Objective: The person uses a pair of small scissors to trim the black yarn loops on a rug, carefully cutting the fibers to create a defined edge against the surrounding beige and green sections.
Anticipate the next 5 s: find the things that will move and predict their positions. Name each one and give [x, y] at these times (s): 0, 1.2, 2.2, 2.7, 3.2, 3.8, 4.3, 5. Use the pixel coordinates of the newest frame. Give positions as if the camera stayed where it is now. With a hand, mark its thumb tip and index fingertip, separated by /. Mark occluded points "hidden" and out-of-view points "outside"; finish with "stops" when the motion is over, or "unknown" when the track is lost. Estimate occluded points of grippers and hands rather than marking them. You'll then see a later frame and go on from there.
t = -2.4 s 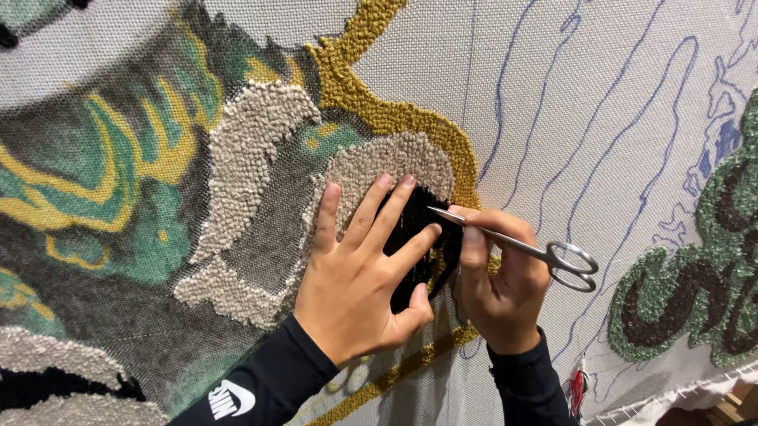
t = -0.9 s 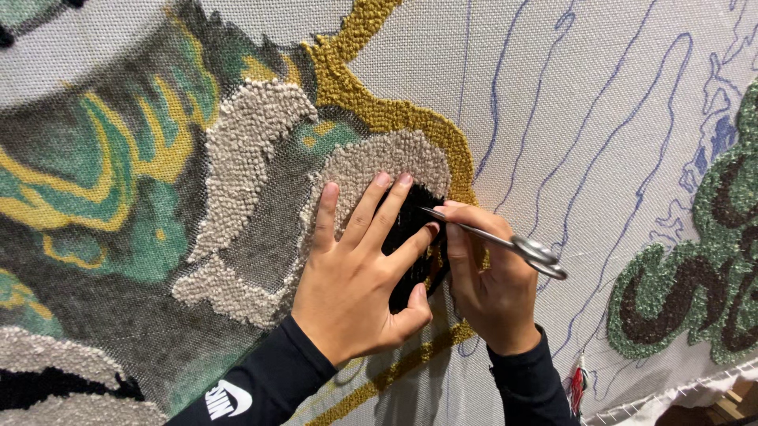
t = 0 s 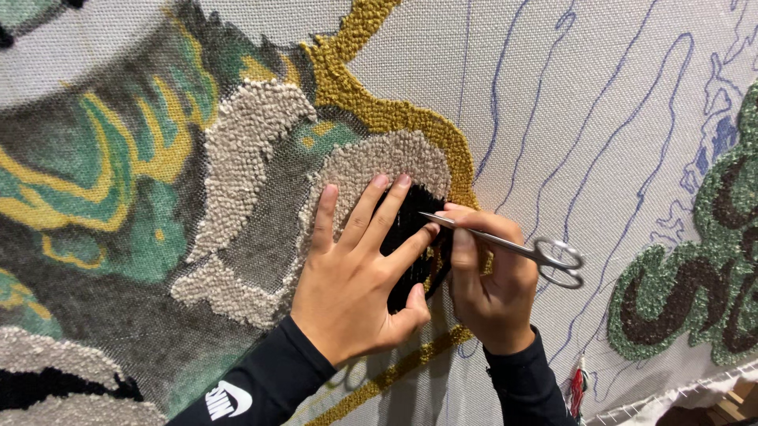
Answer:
small silver scissors: [505, 244] [509, 239] [485, 245] [498, 240] [489, 239] [485, 245] [499, 249] [503, 250]
right hand: [461, 231]/[460, 214] [466, 225]/[467, 211] [443, 228]/[443, 212] [455, 229]/[457, 211] [445, 230]/[447, 209] [446, 227]/[447, 211] [459, 235]/[460, 218] [461, 231]/[464, 216]

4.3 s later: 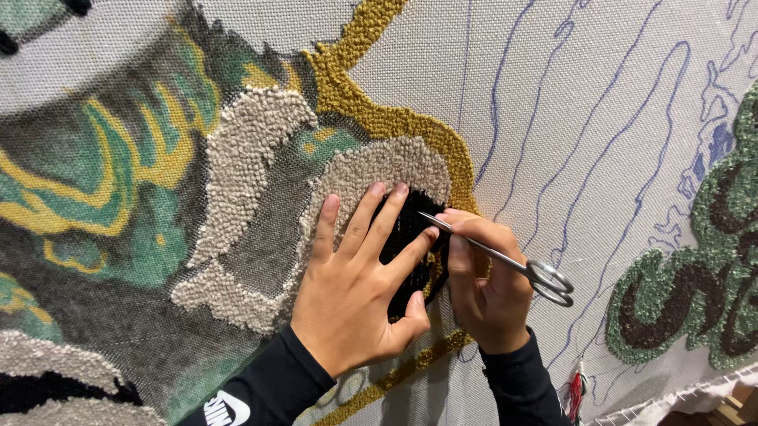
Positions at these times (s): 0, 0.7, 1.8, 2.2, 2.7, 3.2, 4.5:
small silver scissors: [499, 256] [502, 256] [492, 255] [506, 257] [482, 253] [507, 246] [493, 244]
right hand: [458, 241]/[459, 224] [460, 237]/[463, 222] [452, 238]/[455, 222] [463, 241]/[466, 224] [437, 234]/[438, 220] [462, 233]/[463, 218] [447, 233]/[450, 216]

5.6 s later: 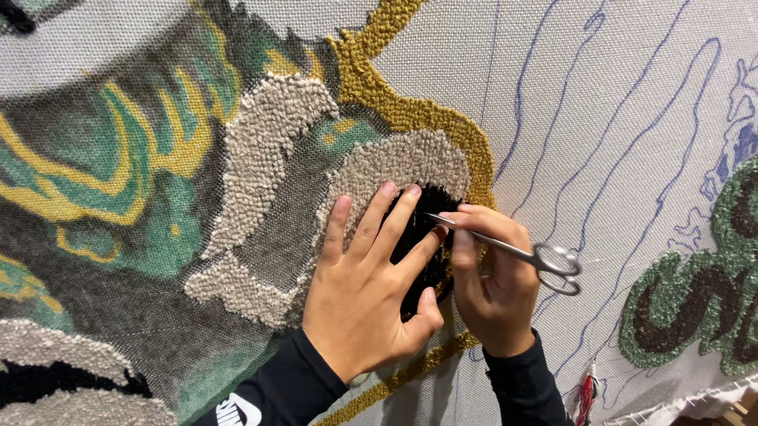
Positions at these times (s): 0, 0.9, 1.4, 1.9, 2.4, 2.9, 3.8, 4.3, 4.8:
small silver scissors: [506, 247] [571, 240] [593, 266] [526, 285] [510, 281] [506, 281] [495, 278] [501, 278] [510, 280]
left hand: [430, 295]/[437, 226] [441, 307]/[460, 233] [427, 319]/[430, 256] [432, 295]/[400, 225] [435, 291]/[399, 223] [431, 284]/[401, 221] [432, 284]/[409, 220] stops
right hand: [461, 231]/[459, 219] [524, 228]/[522, 221] [544, 255]/[541, 240] [480, 271]/[480, 255] [463, 265]/[466, 251] [463, 263]/[466, 253] [451, 258]/[453, 247] [458, 258]/[460, 248] [466, 260]/[471, 249]

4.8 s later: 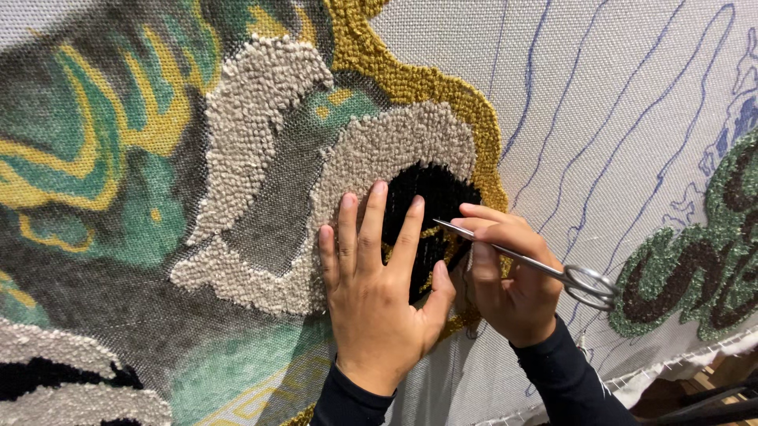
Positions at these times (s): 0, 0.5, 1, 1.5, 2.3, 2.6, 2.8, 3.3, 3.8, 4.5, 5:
small silver scissors: [527, 260] [512, 259] [498, 260] [519, 255] [515, 253] [518, 261] [526, 263] [502, 261] [506, 260] [496, 263] [520, 259]
right hand: [478, 239]/[485, 227] [464, 240]/[467, 229] [454, 234]/[456, 227] [469, 238]/[474, 226] [464, 235]/[469, 224] [469, 240]/[472, 231] [478, 240]/[484, 232] [456, 240]/[456, 233] [457, 238]/[461, 232] [449, 237]/[451, 228] [470, 236]/[477, 228]

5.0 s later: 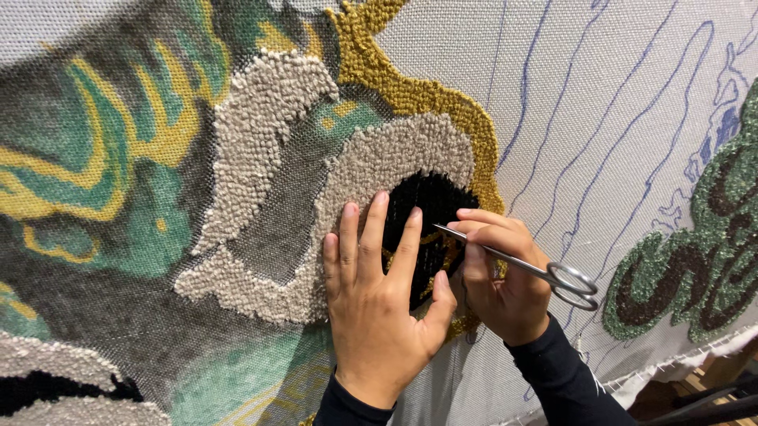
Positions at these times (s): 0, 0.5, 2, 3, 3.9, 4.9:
small silver scissors: [518, 262] [516, 264] [524, 266] [529, 265] [518, 265] [552, 264]
right hand: [470, 241]/[476, 232] [466, 243]/[472, 233] [476, 242]/[484, 234] [481, 242]/[488, 234] [469, 243]/[475, 236] [505, 248]/[507, 236]

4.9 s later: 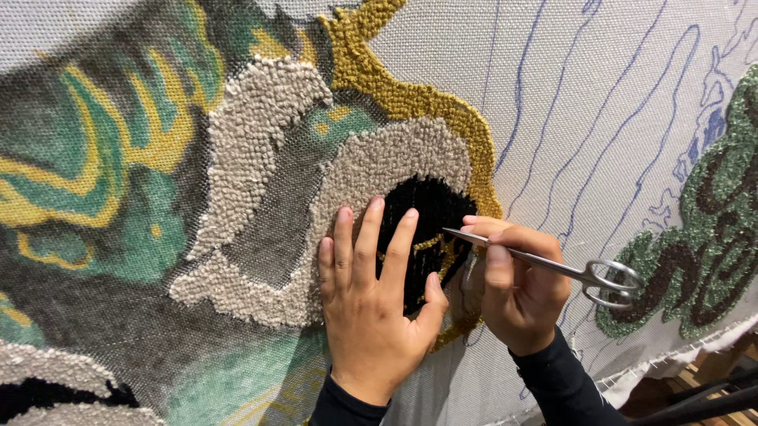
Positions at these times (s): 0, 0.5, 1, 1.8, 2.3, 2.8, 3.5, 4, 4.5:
small silver scissors: [542, 262] [574, 236] [553, 246] [536, 254] [549, 255] [529, 254] [534, 256] [526, 256] [543, 259]
left hand: [433, 280]/[411, 214] [442, 303]/[431, 234] [451, 305]/[462, 234] [454, 302]/[453, 233] [453, 301]/[454, 229] [456, 301]/[452, 229] [455, 301]/[453, 230] [458, 314]/[453, 238] [460, 313]/[455, 239]
right hand: [498, 247]/[500, 235] [538, 230]/[529, 219] [512, 242]/[511, 222] [492, 244]/[492, 230] [505, 245]/[508, 230] [486, 244]/[487, 226] [492, 245]/[492, 229] [484, 247]/[485, 233] [498, 249]/[498, 235]

